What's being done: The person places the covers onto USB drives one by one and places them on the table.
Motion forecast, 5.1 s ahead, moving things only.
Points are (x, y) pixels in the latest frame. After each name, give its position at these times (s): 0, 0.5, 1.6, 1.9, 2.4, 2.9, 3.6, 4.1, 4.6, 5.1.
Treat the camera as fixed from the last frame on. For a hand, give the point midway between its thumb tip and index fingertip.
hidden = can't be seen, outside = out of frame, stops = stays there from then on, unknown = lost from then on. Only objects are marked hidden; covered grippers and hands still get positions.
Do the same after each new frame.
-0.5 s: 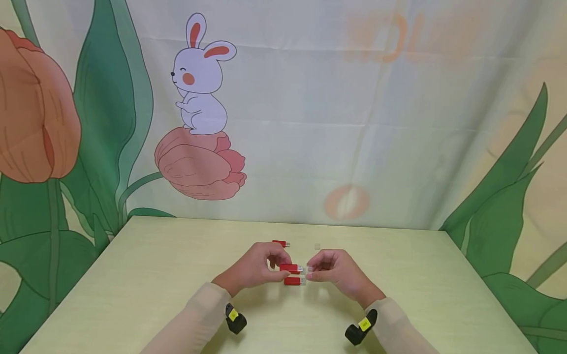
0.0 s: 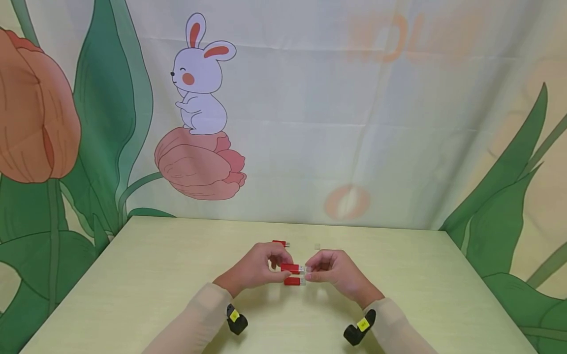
red USB drive: (291, 267) (291, 267) (290, 269) (291, 269) (292, 268) (292, 269) (293, 269) (294, 269) (294, 267) (298, 253)
clear plastic USB cap: (308, 269) (308, 269) (306, 270) (306, 270) (308, 269) (308, 270) (306, 270) (304, 270) (303, 267) (308, 253)
left hand: (285, 260) (285, 260) (284, 260) (284, 261) (285, 261) (285, 261) (287, 261) (287, 261) (288, 260) (286, 247)
right hand: (297, 262) (296, 262) (295, 264) (296, 263) (297, 262) (297, 262) (296, 260) (295, 260) (293, 259) (298, 244)

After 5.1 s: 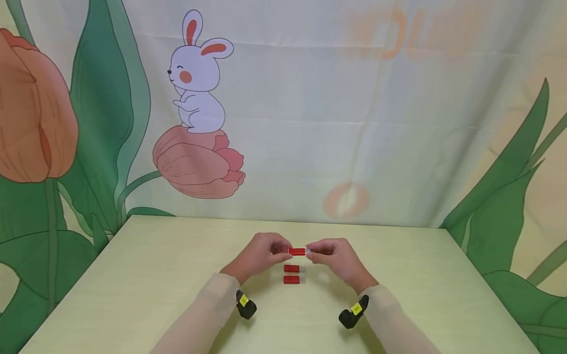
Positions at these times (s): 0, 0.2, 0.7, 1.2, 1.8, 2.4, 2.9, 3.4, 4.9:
left hand: (285, 246) (285, 246) (283, 250) (282, 251) (282, 252) (276, 245) (277, 235) (277, 237) (277, 243)

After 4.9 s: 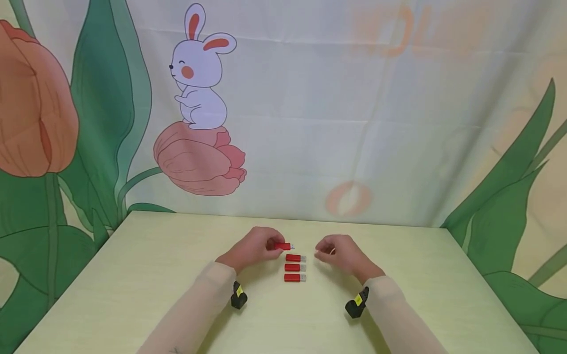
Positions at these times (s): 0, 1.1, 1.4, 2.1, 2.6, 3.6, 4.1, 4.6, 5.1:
red USB drive: (284, 246) (291, 263) (291, 266) (292, 266) (292, 266) (294, 265) (295, 265) (299, 250) (298, 242)
clear plastic USB cap: (316, 252) (313, 265) (311, 266) (309, 267) (307, 266) (304, 267) (304, 266) (309, 251) (306, 244)
left hand: (278, 242) (284, 255) (283, 258) (284, 259) (285, 259) (287, 258) (288, 257) (288, 244) (286, 237)
right hand: (306, 246) (301, 257) (300, 259) (298, 260) (298, 259) (295, 259) (293, 258) (297, 245) (297, 239)

